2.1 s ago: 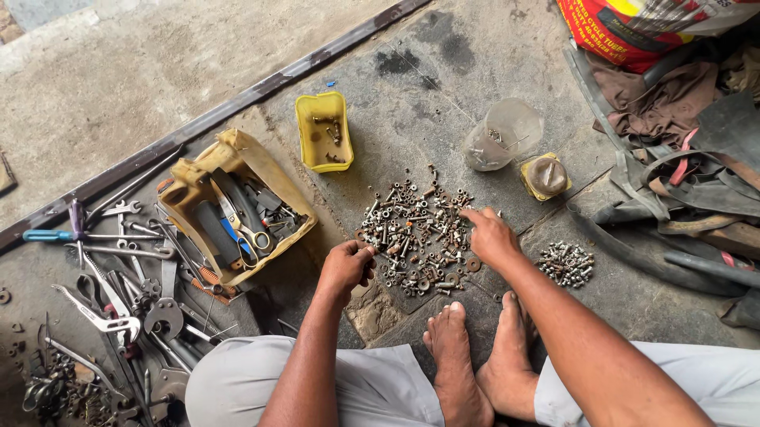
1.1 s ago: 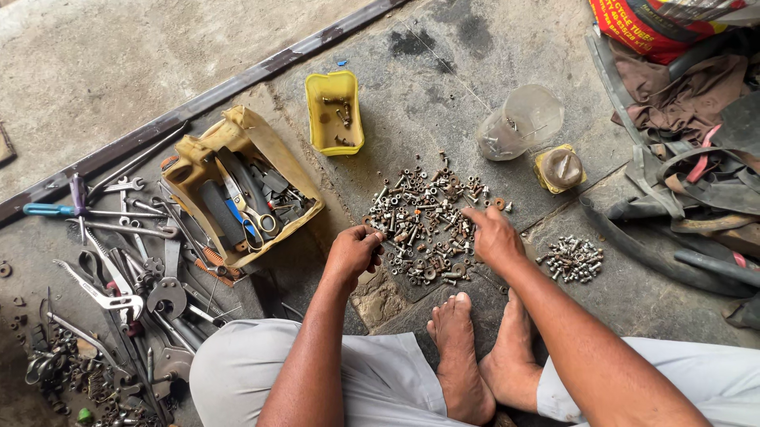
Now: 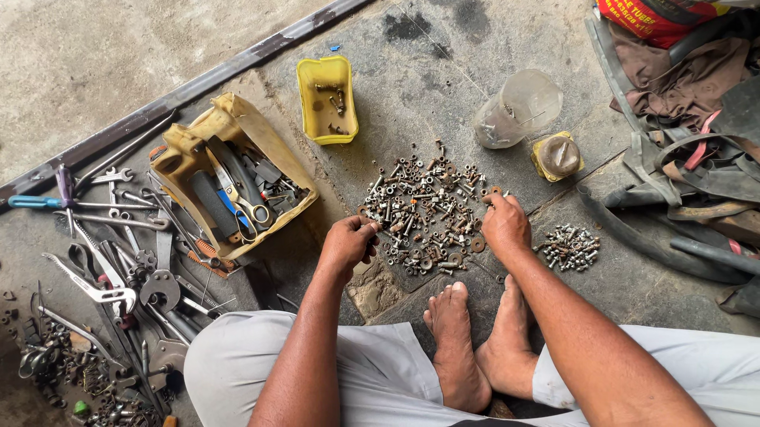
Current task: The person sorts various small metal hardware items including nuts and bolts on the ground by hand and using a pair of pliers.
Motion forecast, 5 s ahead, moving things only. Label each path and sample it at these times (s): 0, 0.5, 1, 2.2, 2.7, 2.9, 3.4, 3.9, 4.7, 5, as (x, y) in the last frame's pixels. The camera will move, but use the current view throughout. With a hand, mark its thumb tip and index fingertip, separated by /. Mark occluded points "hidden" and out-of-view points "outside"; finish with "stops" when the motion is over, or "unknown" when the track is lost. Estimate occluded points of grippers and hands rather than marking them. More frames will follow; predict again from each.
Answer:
handful of small nuts and bolts: (366, 225) (365, 225) (365, 224) (391, 220) (379, 227) (377, 221) (382, 223) (378, 220) (387, 219) (391, 217)
left hand: (376, 224)/(378, 232) (376, 224)/(378, 232) (375, 225)/(377, 233) (403, 221)/(408, 223) (391, 227)/(391, 231) (391, 225)/(388, 230) (397, 225)/(395, 228) (392, 223)/(390, 225) (402, 223)/(400, 227) (402, 219)/(401, 229)
right hand: (490, 211)/(485, 203) (486, 218)/(477, 205) (469, 212)/(470, 207) (413, 223)/(413, 185) (422, 232)/(418, 209) (488, 209)/(489, 201) (469, 204)/(476, 200) (406, 221)/(402, 212) (412, 216)/(419, 215) (413, 223)/(413, 220)

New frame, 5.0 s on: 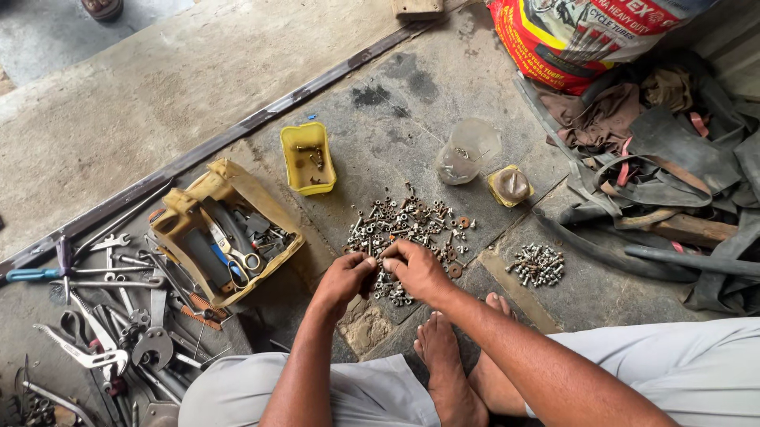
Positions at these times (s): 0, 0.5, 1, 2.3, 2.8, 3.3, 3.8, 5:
handful of small nuts and bolts: (365, 260) (371, 261) (373, 267) (352, 270) (346, 271) stops
left hand: (375, 261)/(375, 271) (375, 261)/(379, 271) (383, 270)/(382, 275) (371, 272)/(365, 275) (363, 270)/(359, 274) stops
right hand: (384, 262)/(385, 260) (390, 267)/(383, 259) (389, 267)/(394, 271) (449, 253)/(447, 245) (420, 254)/(413, 243) (413, 287)/(405, 275) (444, 281)/(432, 272) (450, 269)/(437, 255)

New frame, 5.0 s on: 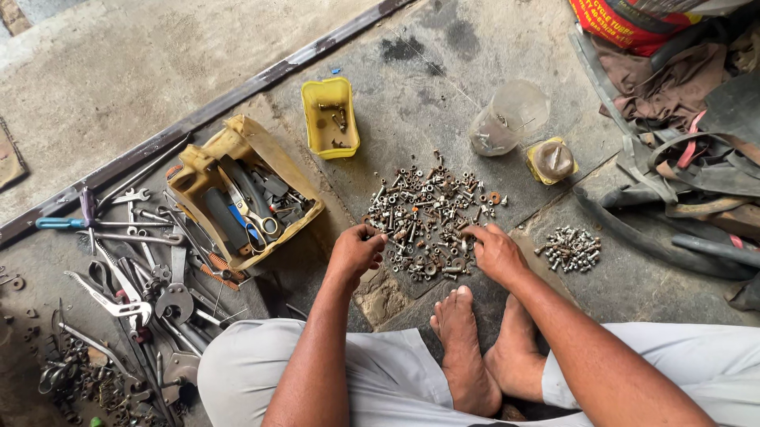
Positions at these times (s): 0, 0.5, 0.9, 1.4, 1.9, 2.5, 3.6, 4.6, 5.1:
handful of small nuts and bolts: (369, 235) (369, 237) (370, 240) (371, 240) (379, 240) (383, 240) (375, 235) (355, 229) (350, 230)
left hand: (386, 237)/(383, 244) (387, 239)/(384, 245) (386, 242)/(383, 245) (388, 241)/(384, 247) (393, 243)/(392, 247) (394, 240)/(392, 248) (388, 232)/(390, 246) (368, 225)/(372, 235) (362, 225)/(363, 229)
right hand: (478, 246)/(465, 231) (491, 236)/(485, 222) (480, 230)/(472, 226) (463, 225)/(469, 221) (407, 237)/(403, 230) (406, 243)/(402, 235) (429, 230)/(429, 221) (445, 227)/(436, 205) (393, 233)/(379, 214)

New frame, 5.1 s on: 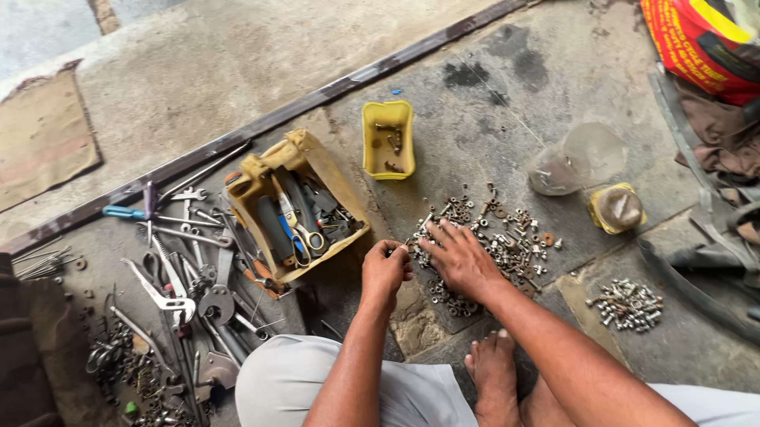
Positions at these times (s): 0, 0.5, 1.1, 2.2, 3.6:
pile of mixed nuts, bolts and washers: (481, 249) (475, 251) (476, 251) (475, 248) (459, 234)
left hand: (406, 247)/(407, 250) (404, 244)/(401, 245) (410, 245)/(411, 247) (420, 255)/(418, 253) (415, 241)/(463, 240)
right hand: (436, 258)/(423, 236) (471, 273)/(466, 256) (477, 276)/(474, 251) (489, 263)/(491, 239) (490, 249)/(491, 239)

